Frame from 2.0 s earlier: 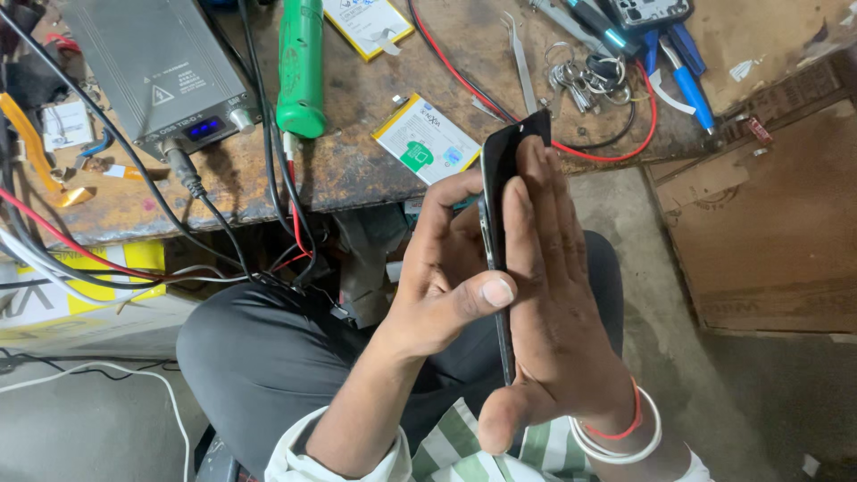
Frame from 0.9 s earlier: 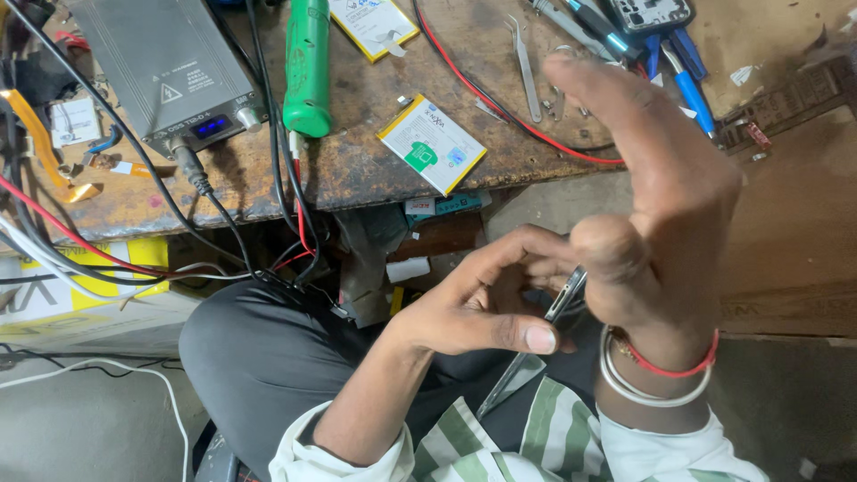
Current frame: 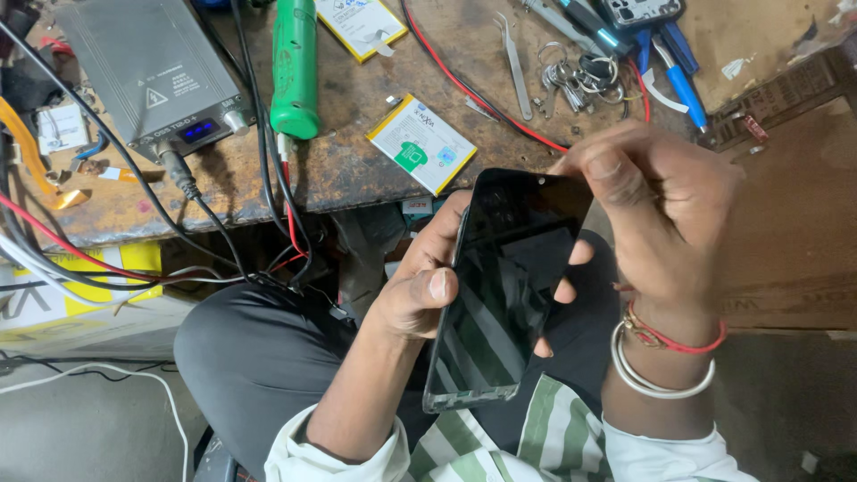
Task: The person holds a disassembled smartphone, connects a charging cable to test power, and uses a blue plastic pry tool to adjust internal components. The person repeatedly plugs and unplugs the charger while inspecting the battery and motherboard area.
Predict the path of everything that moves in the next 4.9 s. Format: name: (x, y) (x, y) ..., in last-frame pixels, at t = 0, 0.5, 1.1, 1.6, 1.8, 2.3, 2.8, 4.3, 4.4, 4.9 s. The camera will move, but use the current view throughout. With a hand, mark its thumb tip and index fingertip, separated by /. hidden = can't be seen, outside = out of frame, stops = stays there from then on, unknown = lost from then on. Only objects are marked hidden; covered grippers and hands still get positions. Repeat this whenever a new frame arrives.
black smartphone with open back: (503, 287) (481, 256) (494, 277) (452, 241) (458, 232) (468, 238) (469, 252) (471, 280) (467, 281) (458, 273)
left hand: (443, 275)/(513, 193) (419, 246)/(470, 161) (428, 272)/(490, 175) (387, 235)/(443, 138) (391, 235)/(446, 136) (396, 236)/(451, 149) (403, 247)/(456, 154) (401, 278)/(457, 176) (396, 280)/(461, 172) (384, 265)/(455, 158)
right hand: (576, 158)/(576, 152) (455, 361)/(541, 158) (524, 206)/(687, 50) (478, 338)/(579, 147) (506, 350)/(580, 159) (434, 329)/(541, 162) (470, 233)/(615, 43) (471, 221)/(570, 54) (532, 149)/(624, 19) (523, 246)/(594, 88)

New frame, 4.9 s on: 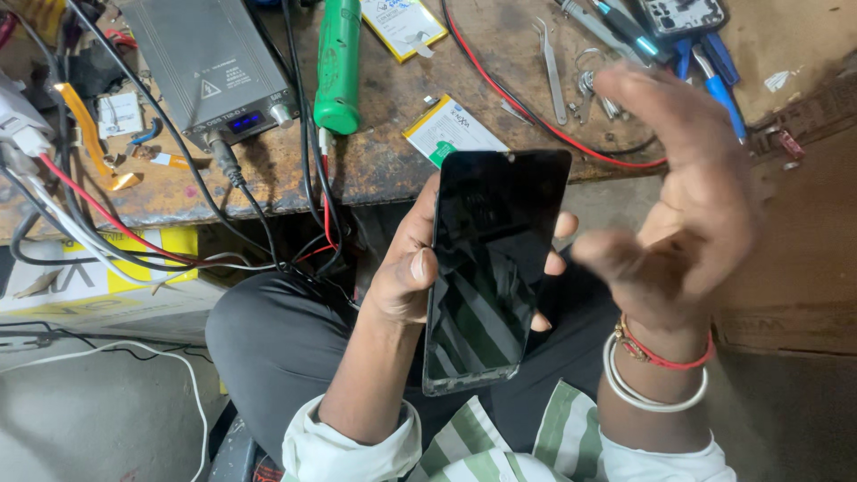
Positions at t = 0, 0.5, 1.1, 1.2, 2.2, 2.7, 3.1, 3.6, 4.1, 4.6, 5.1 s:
black smartphone with open back: (490, 270) (471, 263) (469, 259) (457, 254) (524, 186) (580, 234) (581, 232) (575, 238) (576, 243) (585, 232) (584, 223)
left hand: (422, 257)/(493, 160) (401, 231)/(480, 151) (400, 230)/(480, 162) (384, 224)/(478, 157) (501, 219)/(502, 171) (544, 266)/(550, 203) (541, 274)/(551, 206) (541, 273)/(549, 209) (546, 281)/(551, 211) (540, 276)/(553, 198) (548, 267)/(546, 177)
right hand: (559, 248)/(642, 98) (466, 352)/(533, 147) (551, 194)/(622, 116) (629, 202)/(661, 163) (559, 279)/(550, 247) (601, 237)/(645, 149) (593, 215)/(629, 147) (586, 218)/(626, 148) (581, 222)/(638, 141) (583, 225)/(609, 177) (589, 211)/(602, 180)

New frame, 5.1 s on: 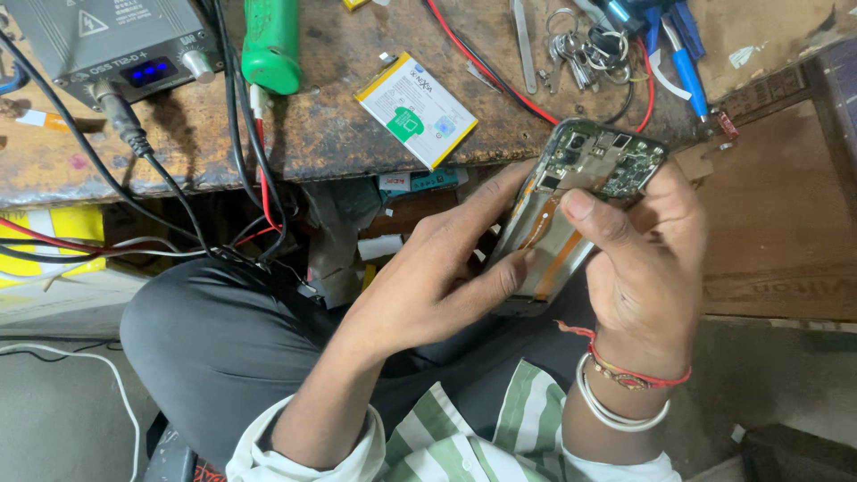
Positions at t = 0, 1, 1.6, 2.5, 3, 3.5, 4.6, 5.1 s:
black smartphone with open back: (568, 214) (309, 145) (370, 150) (408, 155) (455, 180) (462, 178) (462, 183) (499, 180)
white and yellow battery with green tab: (415, 111) (426, 108) (481, 172) (416, 191) (449, 213) (449, 217) (449, 218) (474, 227)
left hand: (527, 265)/(528, 158) (276, 133)/(269, 140) (343, 137)/(331, 122) (432, 163)/(363, 121) (475, 192)/(420, 131) (483, 201)/(421, 139) (477, 205)/(422, 138) (495, 237)/(448, 135)
right hand: (574, 200)/(589, 162) (432, 146)/(480, 91) (534, 165)/(537, 136) (462, 199)/(487, 167) (478, 163)/(515, 85) (494, 173)/(514, 100) (496, 169)/(503, 116) (541, 182)/(530, 138)

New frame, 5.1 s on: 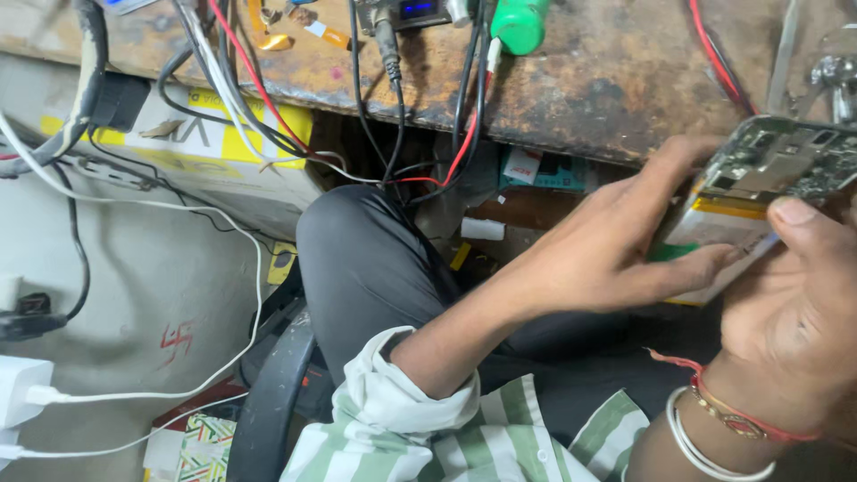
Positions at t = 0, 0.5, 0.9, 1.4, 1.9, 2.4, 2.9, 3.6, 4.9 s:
black smartphone with open back: (743, 208) (734, 207) (706, 213) (696, 198) (702, 187) (685, 161) (636, 134) (723, 245) (512, 146)
white and yellow battery with green tab: (710, 245) (721, 244) (696, 241) (689, 223) (685, 221) (679, 194) (638, 156) (707, 271) (520, 158)
white charging cable: (335, 161) (335, 161) (335, 161) (352, 177) (471, 194) (487, 182) (668, 305) (760, 385) (574, 328)
left hand: (718, 263)/(711, 145) (723, 268)/(705, 159) (708, 259)/(696, 158) (694, 249)/(685, 156) (697, 233)/(677, 124) (690, 183)/(649, 95) (647, 147)/(602, 64) (727, 250)/(723, 136) (451, 135)/(525, 76)
right hand: (793, 224)/(797, 175) (510, 233)/(508, 226) (449, 243)/(450, 232) (457, 243)/(459, 226) (524, 190)/(538, 163) (670, 189)/(728, 167) outside (688, 292)/(680, 248) (594, 295)/(621, 272)

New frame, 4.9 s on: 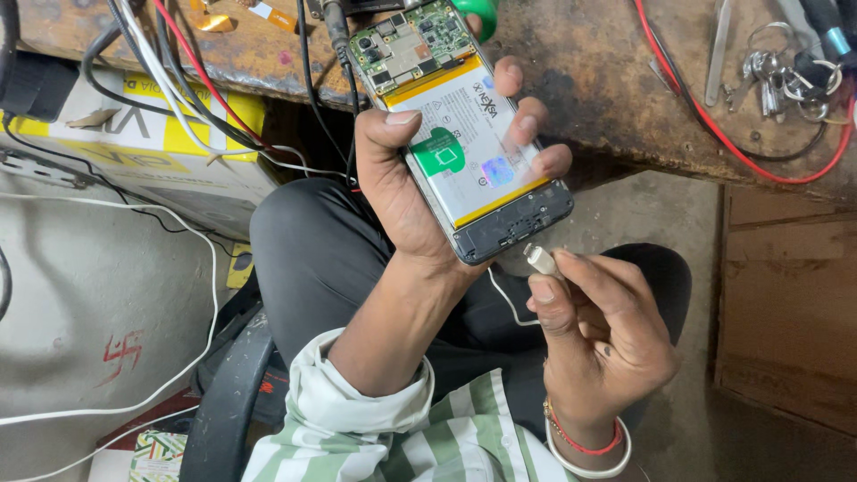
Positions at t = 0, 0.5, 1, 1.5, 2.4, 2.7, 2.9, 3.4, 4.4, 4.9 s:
black smartphone with open back: (458, 131) (446, 129) (436, 131) (430, 125) (445, 124) (453, 122) (484, 133) (542, 110) (556, 122) (561, 125)
white and yellow battery with green tab: (466, 143) (455, 140) (449, 149) (445, 150) (460, 152) (467, 150) (499, 160) hidden hidden hidden
white charging cable: (506, 297) (487, 311) (452, 330) (454, 335) (467, 335) (468, 334) (470, 338) (469, 342) (478, 316) (479, 306)
left hand: (397, 118)/(469, 63) (397, 134)/(468, 70) (413, 168)/(469, 97) (403, 156)/(465, 92) (373, 112)/(487, 75) (375, 83)/(493, 24) (421, 87)/(507, 54) (506, 93)/(521, 61) (559, 105)/(547, 67) (567, 108)/(553, 68)
right hand: (541, 279)/(566, 256) (545, 267)/(558, 254) (547, 258)/(549, 251) (550, 270)/(547, 258) (523, 245)/(519, 243) (518, 247)/(516, 244) (517, 247)/(516, 242) (516, 246)/(517, 241) (520, 255)/(517, 248) (520, 257)/(515, 251)

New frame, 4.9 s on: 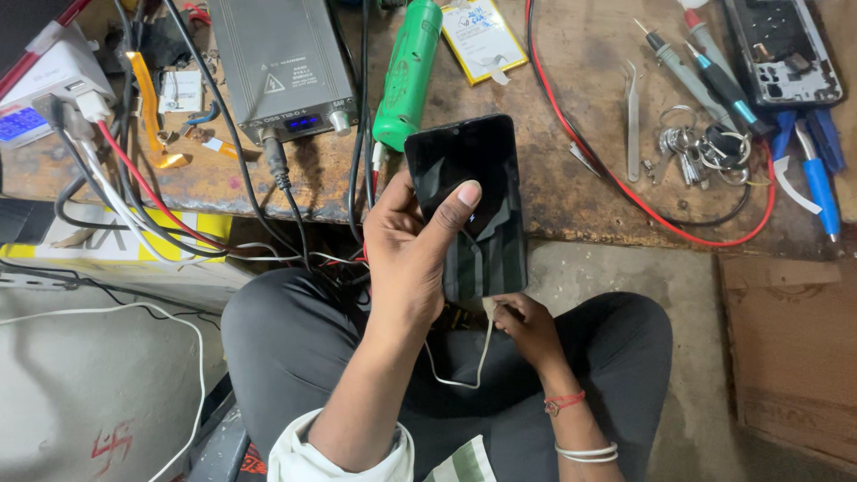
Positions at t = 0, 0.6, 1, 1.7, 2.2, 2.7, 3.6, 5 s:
white charging cable: (437, 375) (434, 370) (430, 372) (420, 377) (405, 386) (406, 380) stops
left hand: (470, 194)/(456, 161) (467, 195)/(456, 164) (470, 194)/(457, 164) (460, 193)/(450, 166) stops
right hand: (497, 306)/(493, 300) (497, 310)/(497, 302) (493, 307)/(491, 302) (482, 305)/(485, 304) (481, 305)/(487, 301) (479, 303)/(481, 296) (479, 304)/(482, 298) (521, 284)/(509, 289)

